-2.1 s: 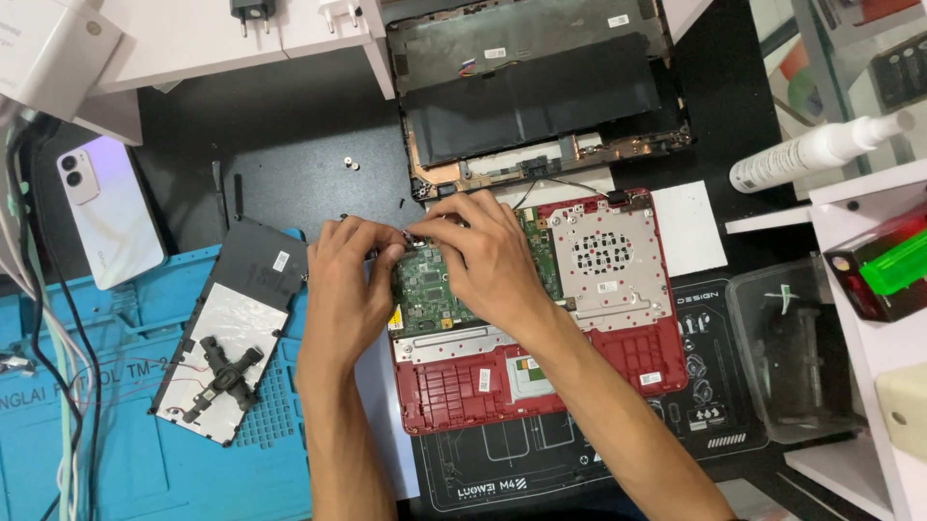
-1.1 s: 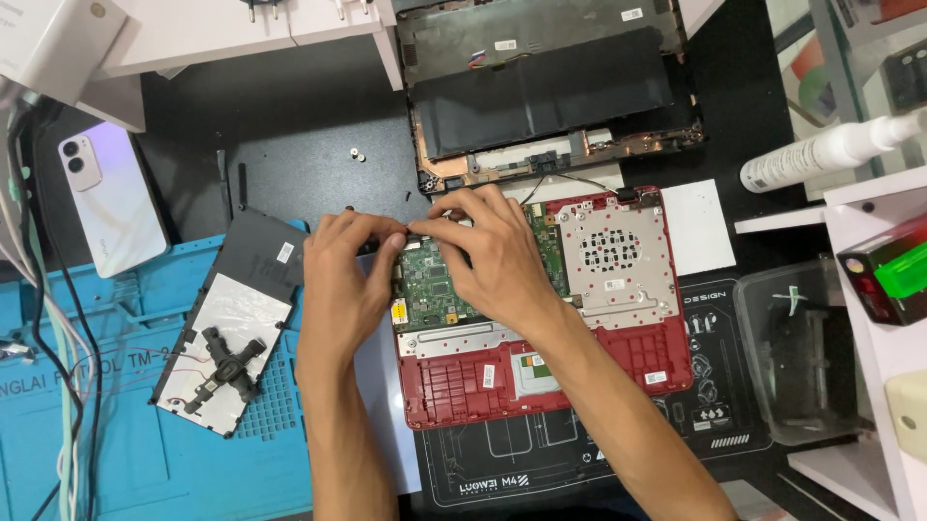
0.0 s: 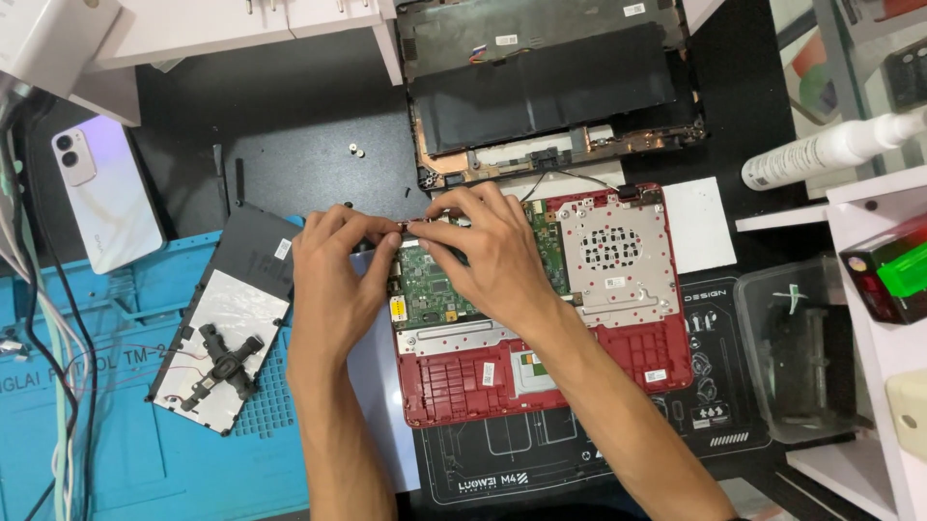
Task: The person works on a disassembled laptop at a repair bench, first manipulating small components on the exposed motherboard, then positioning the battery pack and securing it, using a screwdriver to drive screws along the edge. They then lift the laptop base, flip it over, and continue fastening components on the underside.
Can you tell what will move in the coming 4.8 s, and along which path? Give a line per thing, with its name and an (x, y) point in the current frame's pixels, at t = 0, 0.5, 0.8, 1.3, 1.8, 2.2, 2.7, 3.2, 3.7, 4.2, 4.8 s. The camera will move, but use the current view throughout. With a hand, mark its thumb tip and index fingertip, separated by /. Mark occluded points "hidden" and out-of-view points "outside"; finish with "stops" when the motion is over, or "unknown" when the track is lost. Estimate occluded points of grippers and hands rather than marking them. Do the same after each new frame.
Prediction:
left hand: (397, 237)/(395, 232) (404, 242)/(395, 230) (405, 242)/(401, 228) (413, 241)/(391, 215) (393, 241)/(386, 231) (419, 275)/(409, 240) (441, 288)/(416, 247) (436, 296)/(396, 252) (440, 288)/(403, 245) stops
right hand: (428, 247)/(413, 228) (430, 245)/(417, 224) (439, 232)/(421, 217) (439, 235)/(421, 215) (438, 235)/(419, 220) (438, 237)/(424, 225) (457, 243)/(421, 224) stops

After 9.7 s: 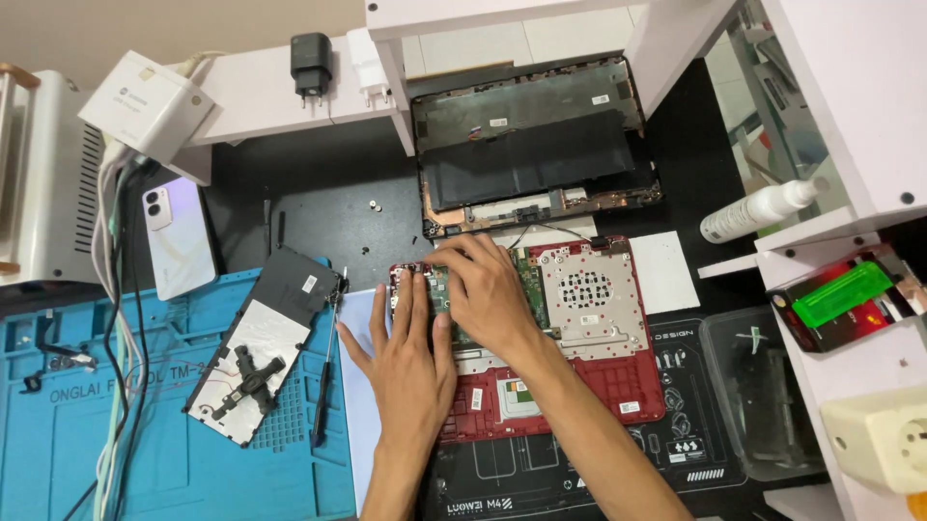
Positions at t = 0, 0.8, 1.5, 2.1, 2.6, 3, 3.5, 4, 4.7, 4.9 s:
flat black laptop battery pack: (527, 159) (527, 159) (527, 159) (527, 159) (529, 148) (547, 183) (508, 369) (517, 415) (507, 422) (507, 423)
left hand: (440, 319)/(416, 279) (336, 386)/(327, 382) (387, 365)/(365, 331) (430, 347)/(416, 313) (432, 351)/(417, 315) (411, 345)/(401, 307) (404, 381)/(389, 349) (417, 406)/(408, 377) (412, 393)/(401, 370) (411, 394)/(401, 369)
right hand: (455, 272)/(432, 261) (434, 300)/(433, 275) (534, 329)/(543, 281) (615, 167)/(648, 134) (609, 139)/(635, 128) (662, 195)/(667, 189) (646, 392)/(637, 342) (643, 382)/(641, 350) (551, 379)/(547, 352) (547, 379)/(544, 340)

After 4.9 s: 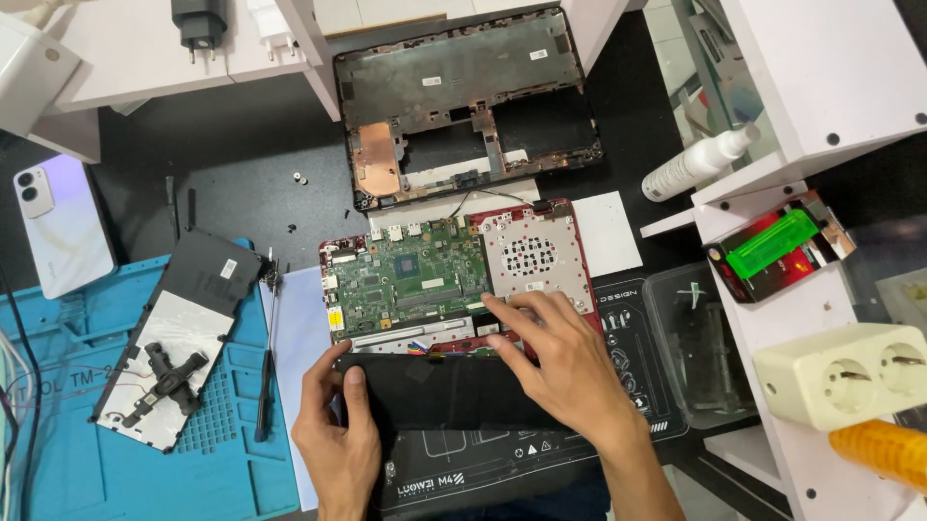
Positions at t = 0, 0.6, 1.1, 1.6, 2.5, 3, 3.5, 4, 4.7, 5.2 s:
flat black laptop battery pack: (458, 391) (461, 391) (461, 391) (463, 391) (462, 392) (459, 380) (464, 364) stops
right hand: (494, 342)/(490, 303) (487, 353)/(486, 310) (491, 363)/(496, 323) (494, 362)/(497, 325) (495, 371)/(497, 339) (518, 416)/(515, 333) (591, 339)/(584, 304) (589, 327)/(584, 294) stops

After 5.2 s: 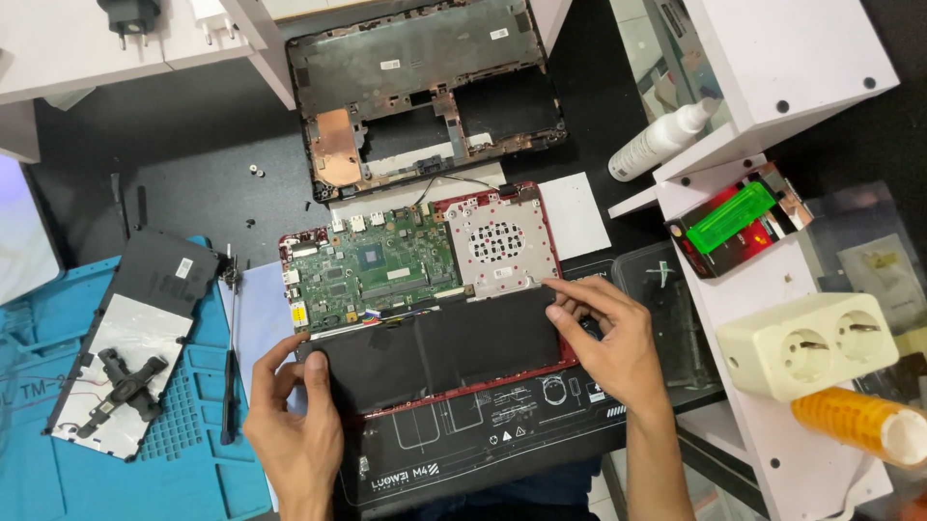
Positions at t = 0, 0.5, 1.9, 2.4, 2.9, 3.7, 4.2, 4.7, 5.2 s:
left hand: (318, 355)/(298, 339) (317, 357)/(297, 339) (323, 363)/(300, 345) (331, 361)/(311, 338) (344, 368)/(312, 338) (326, 400)/(307, 339) (335, 417)/(305, 332) stops
right hand: (552, 312)/(547, 280) (551, 314)/(545, 282) (558, 312)/(556, 282) (557, 309)/(553, 279) (553, 312)/(548, 280) (550, 311)/(547, 282) (526, 355)/(543, 279) (524, 361)/(546, 279) (504, 363)/(534, 272)

